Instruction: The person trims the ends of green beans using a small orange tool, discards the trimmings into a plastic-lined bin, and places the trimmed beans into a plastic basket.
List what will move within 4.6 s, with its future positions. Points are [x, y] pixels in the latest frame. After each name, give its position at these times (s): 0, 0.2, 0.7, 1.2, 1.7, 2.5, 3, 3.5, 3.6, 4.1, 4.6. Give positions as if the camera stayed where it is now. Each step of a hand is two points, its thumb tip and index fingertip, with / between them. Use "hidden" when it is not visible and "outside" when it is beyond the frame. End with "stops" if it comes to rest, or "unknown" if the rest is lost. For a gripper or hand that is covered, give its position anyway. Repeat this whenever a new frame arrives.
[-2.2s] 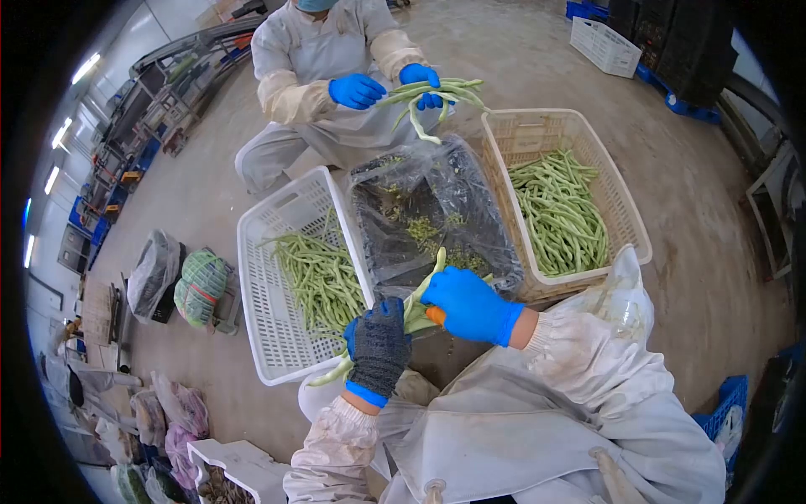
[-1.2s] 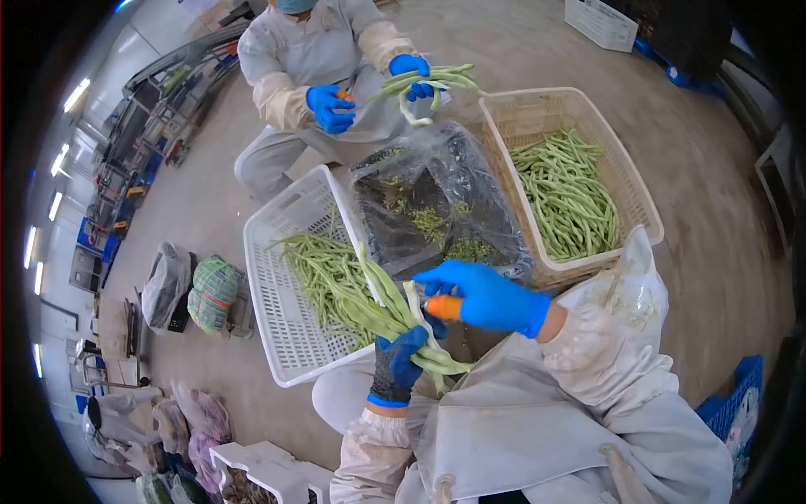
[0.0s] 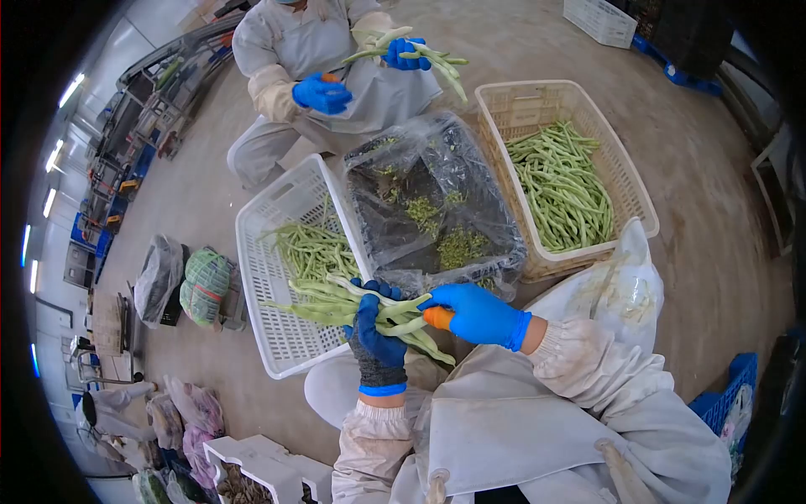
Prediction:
small orange trimming tool: [437, 318] [436, 313] [467, 282] [437, 305] [469, 239] [477, 243] [426, 313] [438, 283] [465, 267] [440, 296] [468, 214]
bunch of green beans with one whitish pod: [359, 310] [359, 312] [347, 311] [349, 310] [328, 306] [329, 305] [332, 302] [351, 300] [348, 305] [345, 292] [379, 299]
left hand: [369, 300]/[366, 283] [373, 301]/[371, 288] [353, 300]/[352, 288] [371, 296]/[359, 284] [343, 291]/[327, 280] [321, 289]/[329, 275] [315, 284]/[326, 271] [366, 288]/[360, 275] [353, 289]/[347, 276] [345, 282]/[348, 268] [395, 302]/[399, 272]
right hand: [430, 319]/[425, 311] [428, 315]/[423, 312] [460, 273]/[455, 253] [435, 302]/[423, 291] [468, 234]/[461, 222] [471, 244]/[463, 234] [422, 311]/[407, 309] [435, 282]/[429, 282] [458, 273]/[454, 276] [435, 299]/[419, 292] [463, 213]/[453, 205]

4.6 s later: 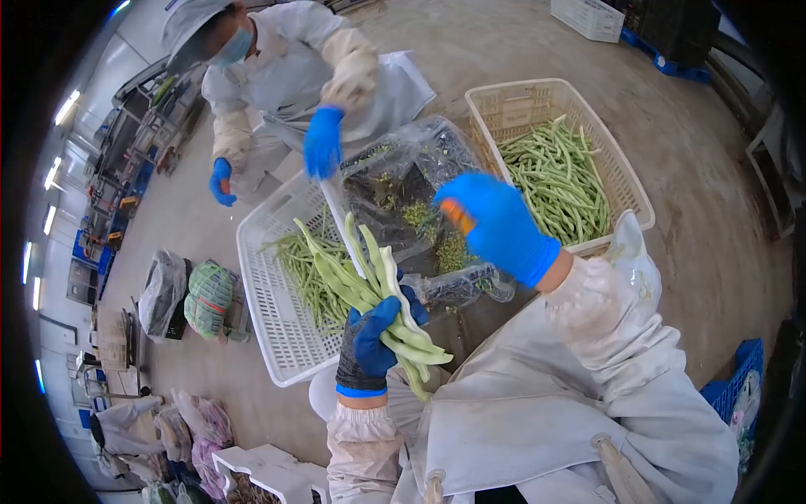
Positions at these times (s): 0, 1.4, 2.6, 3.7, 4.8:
small orange trimming tool: [456, 215] [473, 250] [430, 301] [497, 175] [447, 353]
bunch of green beans with one whitish pod: [375, 302] [352, 325] [388, 309] [363, 314] [369, 324]
left hand: [390, 305]/[394, 276] [311, 305]/[319, 275] [367, 294]/[378, 279] [344, 298]/[350, 272] [330, 301]/[340, 276]
right hand: [452, 215]/[441, 208] [463, 256]/[458, 246] [436, 305]/[439, 301] [497, 170]/[495, 145] [439, 352]/[429, 348]

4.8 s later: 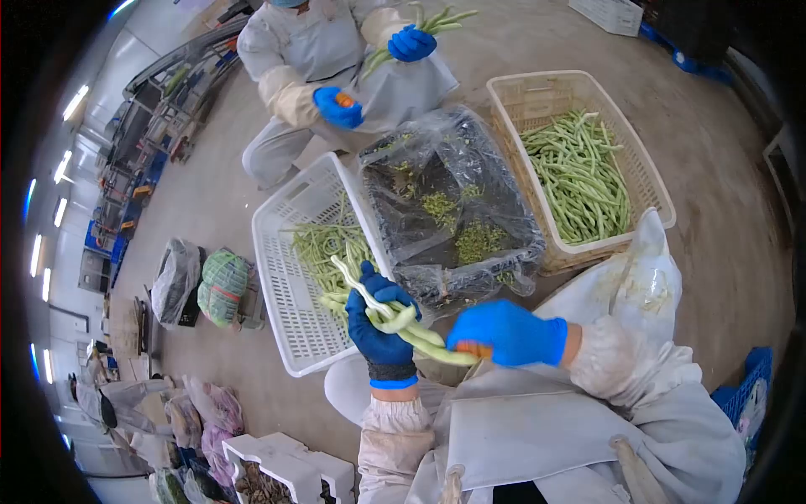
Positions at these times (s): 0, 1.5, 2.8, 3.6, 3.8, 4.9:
small orange trimming tool: [471, 349] [466, 306] [538, 185] [601, 160] [607, 157] [589, 176]
bunch of green beans with one whitish pod: [390, 316] [393, 293] [506, 245] [583, 187] [590, 194] [501, 203]
left hand: [350, 292]/[361, 267] [384, 289]/[383, 238] [505, 230]/[519, 208] [578, 162]/[596, 173] [589, 162]/[602, 172] [503, 170]/[503, 175]
right hand: [464, 347]/[453, 344] [455, 303]/[438, 290] [530, 176]/[512, 182] [602, 154]/[590, 151] [607, 153]/[599, 142] [586, 170]/[580, 159]

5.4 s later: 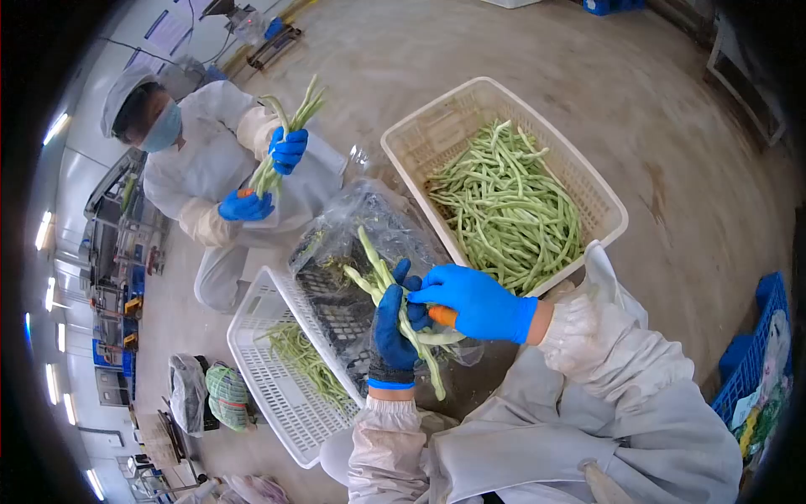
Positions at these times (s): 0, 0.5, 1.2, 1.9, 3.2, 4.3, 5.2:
small orange trimming tool: [441, 315] [437, 308] [432, 312] [432, 314] hidden [429, 339] [445, 292]
bunch of green beans with one whitish pod: [402, 316] [413, 317] [408, 323] [409, 332] [409, 330] [378, 342] [384, 359]
left hand: [393, 290]/[404, 267] [411, 296]/[417, 276] [402, 299]/[410, 278] [389, 309]/[416, 299] [392, 310]/[404, 293] [340, 337]/[365, 302] [396, 360]/[400, 347]
right hand: [432, 314]/[417, 299] [432, 307]/[429, 302] [430, 310]/[421, 296] [426, 308]/[404, 291] [419, 320]/[416, 315] [424, 339]/[416, 337] [438, 291]/[435, 285]

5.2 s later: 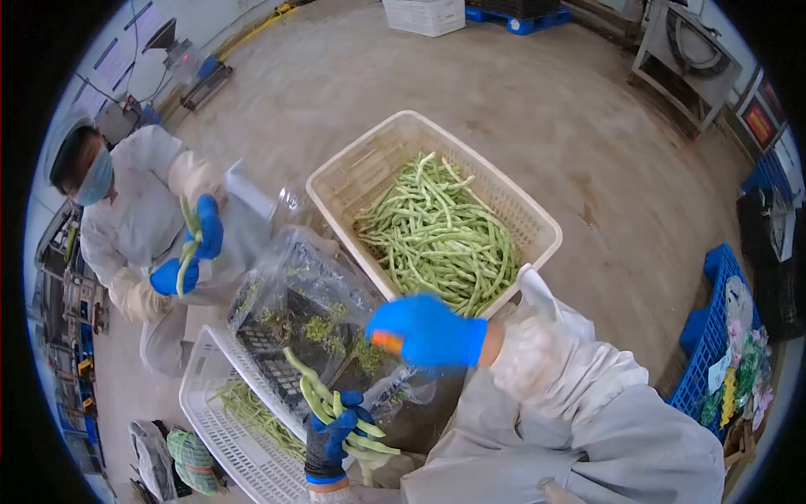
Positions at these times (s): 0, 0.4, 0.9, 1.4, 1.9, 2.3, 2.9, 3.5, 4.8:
small orange trimming tool: [385, 341] [401, 351] [388, 331] [481, 221] [386, 347] [363, 398] [361, 399] [358, 401] [390, 436]
bunch of green beans with one whitish pod: [338, 413] [309, 419] [365, 374] hidden hidden hidden hidden hidden hidden
bunch of green beans: hidden hidden hidden hidden hidden [298, 448] [295, 432] [277, 466] [385, 497]
left hand: [350, 414]/[351, 399] [281, 405]/[287, 387] [339, 359]/[361, 331] [355, 291]/[363, 281] [265, 480]/[261, 471] [302, 464]/[301, 460] [308, 432]/[297, 435] [283, 471]/[287, 472] outside/[409, 478]
right hand: [378, 341]/[375, 335] [385, 338]/[368, 320] [379, 337]/[365, 332] [477, 213]/[472, 191] [379, 348]/[373, 336] [359, 400]/[354, 392] [358, 397]/[352, 390] [352, 399]/[353, 392] [376, 442]/[356, 429]

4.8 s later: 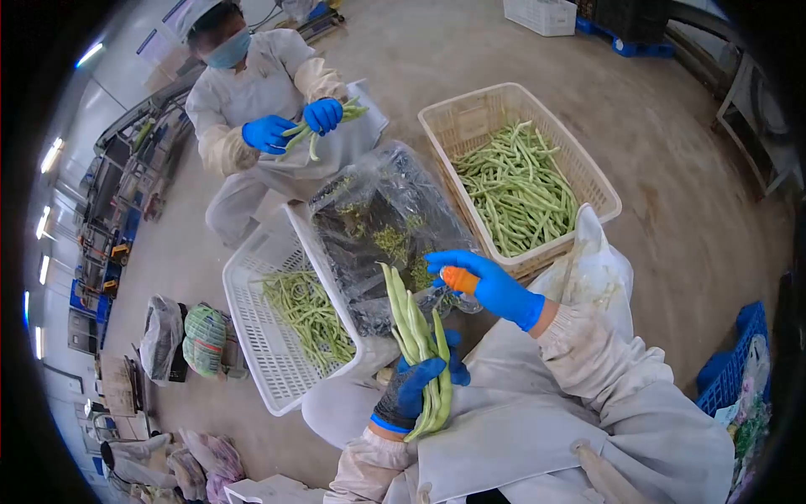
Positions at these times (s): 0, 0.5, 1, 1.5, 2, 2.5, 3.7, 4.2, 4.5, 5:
small orange trimming tool: [458, 278] [445, 288] [432, 297] [465, 236] [433, 309] [433, 277] hidden [410, 259] [396, 340] [409, 251]
bunch of green beans: [423, 353] [415, 354] [403, 350] [407, 351] [405, 349] [404, 357] [397, 362] [392, 358] [395, 365] [369, 348]
left hand: [438, 364]/[453, 341] [428, 356]/[439, 343] [421, 355]/[427, 345] [423, 359]/[430, 346] [415, 358]/[406, 341] [416, 366]/[416, 355] [411, 370]/[415, 355] [406, 367]/[409, 352] [410, 371]/[413, 360] [381, 347]/[383, 340]
right hand: [445, 277]/[429, 266] [450, 307]/[441, 303] [432, 301]/[399, 288] [456, 244]/[451, 233] [433, 311]/[428, 308] [425, 271]/[403, 250] [429, 292]/[423, 289] [405, 258]/[383, 241] [399, 333]/[377, 331] [403, 245]/[395, 233]

